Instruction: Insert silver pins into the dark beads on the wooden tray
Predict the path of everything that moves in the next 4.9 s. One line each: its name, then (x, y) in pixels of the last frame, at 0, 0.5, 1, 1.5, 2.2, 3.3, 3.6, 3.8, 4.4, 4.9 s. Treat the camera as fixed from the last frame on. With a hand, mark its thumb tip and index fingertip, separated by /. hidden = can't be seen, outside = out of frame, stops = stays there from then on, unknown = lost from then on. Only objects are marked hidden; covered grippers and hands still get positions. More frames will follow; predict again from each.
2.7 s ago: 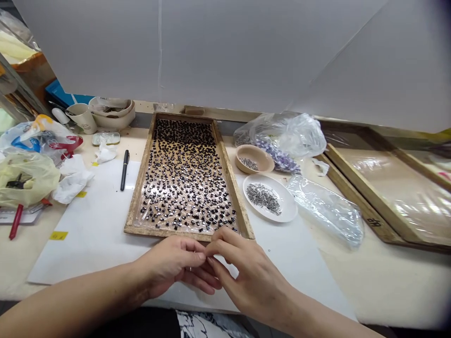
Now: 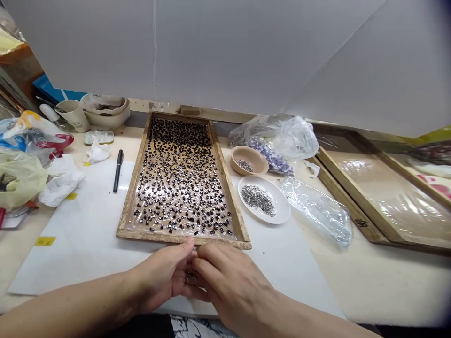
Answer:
handful of silver pins: (191, 278) (191, 276) (189, 275) (190, 273) (188, 271) (190, 274) (190, 275) (190, 275) (192, 260) (195, 264)
left hand: (198, 236)/(213, 267) (192, 228)/(218, 268) (191, 230)/(218, 268) (189, 230)/(218, 267) (188, 230)/(213, 261) (203, 249)/(213, 270) (203, 249)/(213, 270) (202, 248)/(212, 269) (193, 275)/(216, 247) (192, 282)/(220, 253)
right hand: (204, 275)/(194, 279) (214, 265)/(202, 269) (213, 267)/(203, 270) (211, 259)/(203, 266) (211, 259)/(204, 263) (200, 227)/(202, 235) (200, 226)/(203, 236) (200, 227)/(203, 236) (206, 251)/(195, 255) (206, 258)/(196, 261)

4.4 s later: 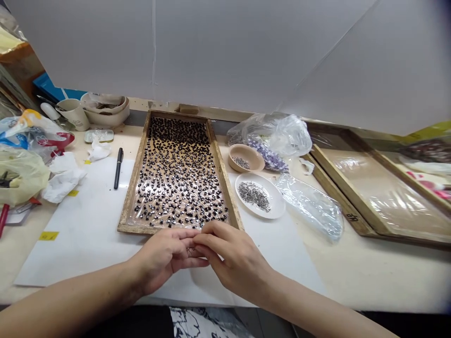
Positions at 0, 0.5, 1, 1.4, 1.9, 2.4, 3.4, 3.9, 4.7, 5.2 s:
handful of silver pins: (190, 251) (193, 255) (191, 255) (185, 256) hidden hidden (187, 245) (184, 238) (190, 252) (188, 252)
left hand: (192, 264)/(213, 238) (190, 271)/(217, 244) (196, 271)/(216, 243) (210, 273)/(211, 252) (210, 268)/(211, 252) (211, 265)/(210, 250) (210, 256)/(211, 233) (200, 246)/(201, 220) (203, 245)/(207, 235) (200, 238)/(205, 238)
right hand: (204, 243)/(193, 247) (204, 249)/(195, 253) (212, 245)/(206, 249) (210, 219)/(208, 227) (207, 221)/(207, 229) (208, 221)/(206, 229) (217, 229)/(204, 231) (198, 233)/(188, 233) (216, 208)/(213, 213) (212, 207)/(210, 212)

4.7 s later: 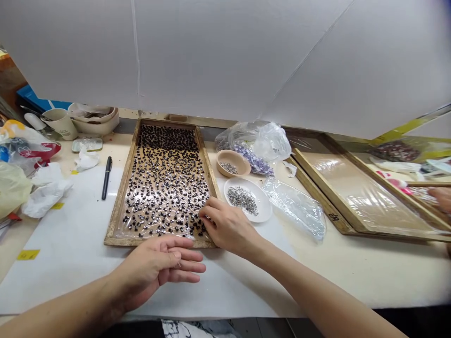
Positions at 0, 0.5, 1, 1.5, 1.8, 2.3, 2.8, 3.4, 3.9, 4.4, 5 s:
handful of silver pins: (178, 264) (176, 264) (173, 256) (170, 255) (172, 259) hidden hidden hidden hidden hidden (182, 262)
left hand: (190, 255)/(195, 244) (187, 248)/(193, 248) (175, 227)/(196, 244) (168, 223)/(193, 239) (169, 225)/(193, 242) (189, 250)/(186, 250) (192, 254)/(187, 258) (197, 264)/(189, 270) (198, 265)/(189, 271) (197, 259)/(191, 266) (194, 274)/(197, 262)
right hand: (205, 215)/(203, 220) (201, 214)/(200, 220) (206, 220)/(197, 219) (182, 249)/(176, 256) (187, 240)/(175, 243) (196, 246)/(184, 248) (197, 253)/(186, 255) (197, 263)/(189, 272) (262, 233)/(243, 223) (200, 264)/(193, 272) (222, 214)/(217, 217)

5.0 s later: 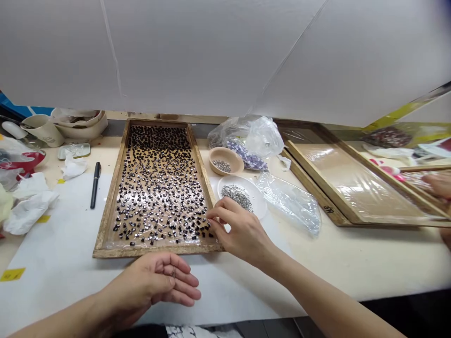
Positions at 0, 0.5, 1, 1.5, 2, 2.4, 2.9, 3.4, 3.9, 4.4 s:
handful of silver pins: (173, 273) hidden hidden hidden hidden hidden hidden hidden (170, 287) (167, 282)
left hand: (184, 287)/(188, 272) (187, 274)/(187, 281) (187, 268)/(187, 284) (189, 271)/(187, 287) (189, 271)/(188, 288) (188, 269)/(189, 288) (189, 272)/(189, 289) (188, 268)/(190, 288) (186, 260)/(190, 280) (180, 254)/(194, 275)
right hand: (214, 218)/(209, 221) (207, 216)/(204, 220) (206, 214)/(203, 219) (206, 214)/(203, 219) (205, 215)/(202, 219) (205, 215)/(201, 219) (205, 215)/(202, 220) (205, 216)/(202, 220) (210, 216)/(202, 216) (184, 259)/(179, 265)

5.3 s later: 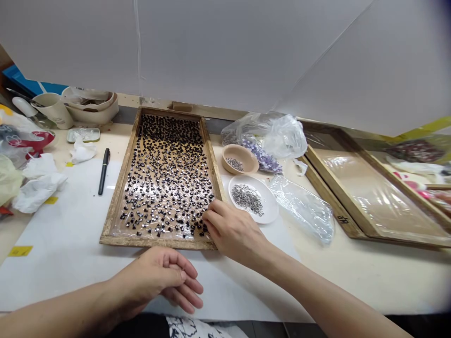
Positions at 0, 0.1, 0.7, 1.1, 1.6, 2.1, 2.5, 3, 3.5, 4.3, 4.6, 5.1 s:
left hand: (192, 279)/(194, 278) (194, 276)/(194, 278) (194, 273)/(195, 270) (194, 286)/(205, 274) (192, 273)/(195, 267) (195, 267)/(193, 264) (196, 268)/(194, 265) (197, 287)/(207, 255) (198, 287)/(200, 255) (202, 267)/(196, 256) (199, 271)/(196, 257) (201, 272)/(196, 260)
right hand: (208, 217)/(207, 224) (208, 217)/(208, 225) (213, 222)/(204, 222) (190, 254)/(187, 263) (212, 220)/(208, 225) (203, 221)/(199, 225) (200, 221)/(198, 225) (198, 250)/(186, 251) (209, 249)/(201, 254) (207, 223)/(204, 230) (209, 222)/(205, 228) (205, 222)/(202, 229)

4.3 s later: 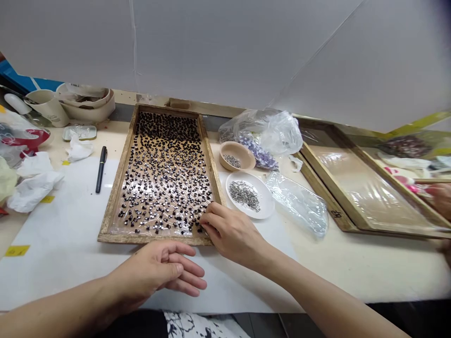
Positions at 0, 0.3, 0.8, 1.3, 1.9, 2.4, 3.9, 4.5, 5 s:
left hand: (200, 262)/(194, 252) (197, 266)/(194, 253) (199, 267)/(195, 255) (178, 237)/(195, 243) (181, 242)/(194, 246) (195, 263)/(188, 268) (192, 253)/(186, 262) (193, 253)/(187, 262) (197, 263)/(188, 271)
right hand: (205, 220)/(202, 226) (207, 218)/(202, 224) (203, 218)/(200, 225) (200, 252)/(187, 253) (191, 249)/(181, 255) (198, 258)/(191, 266) (223, 209)/(217, 213) (221, 211)/(214, 213) (201, 264)/(192, 273)

